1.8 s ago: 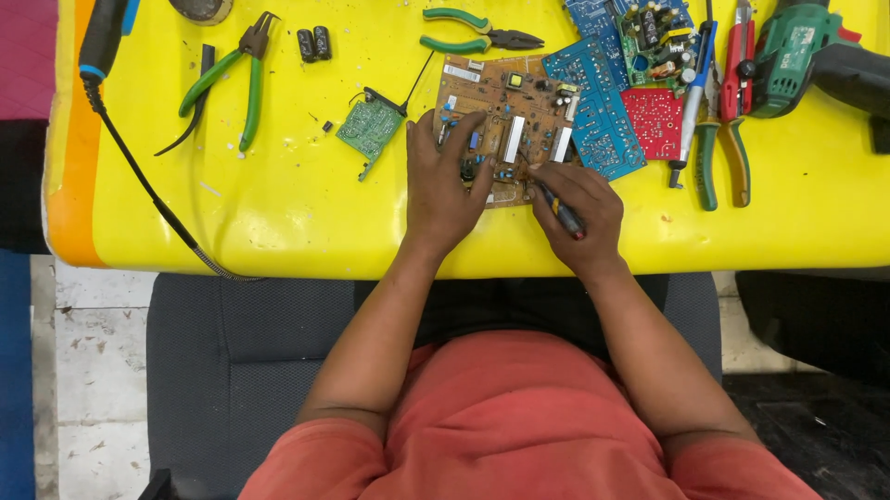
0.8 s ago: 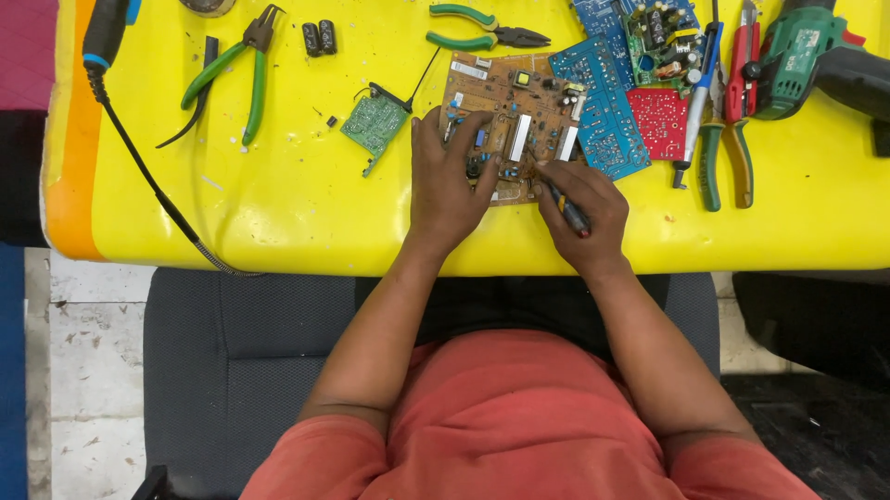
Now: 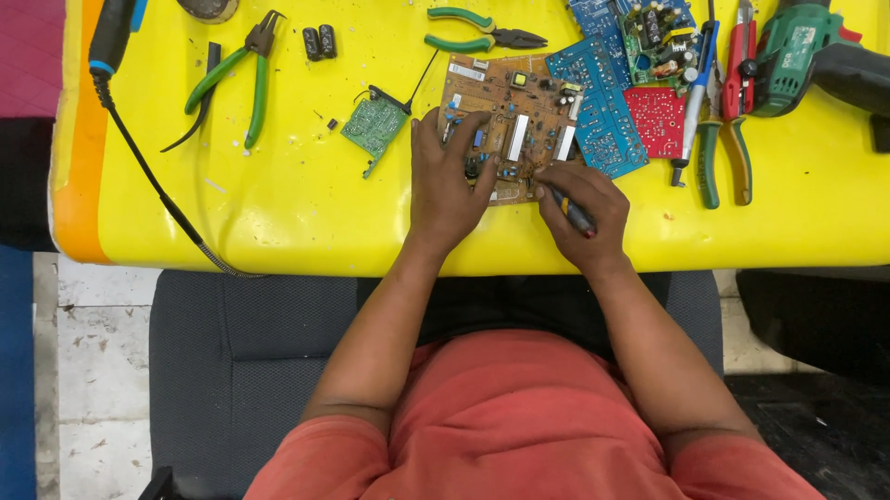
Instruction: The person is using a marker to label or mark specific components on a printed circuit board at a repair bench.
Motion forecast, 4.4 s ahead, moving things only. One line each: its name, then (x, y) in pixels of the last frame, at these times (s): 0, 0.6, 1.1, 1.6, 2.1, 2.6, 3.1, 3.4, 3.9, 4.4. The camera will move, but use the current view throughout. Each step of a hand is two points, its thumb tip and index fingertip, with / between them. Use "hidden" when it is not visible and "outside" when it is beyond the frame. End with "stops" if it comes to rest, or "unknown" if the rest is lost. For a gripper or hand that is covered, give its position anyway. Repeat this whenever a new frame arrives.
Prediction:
right hand: (542, 187)/(536, 176) (545, 182)/(540, 172) (544, 188)/(538, 178) (541, 186)/(538, 178) (556, 185)/(549, 175) (554, 179)/(549, 168) (554, 178)/(551, 165) (550, 177)/(547, 163) (552, 179)/(552, 164) (552, 175)/(555, 162)

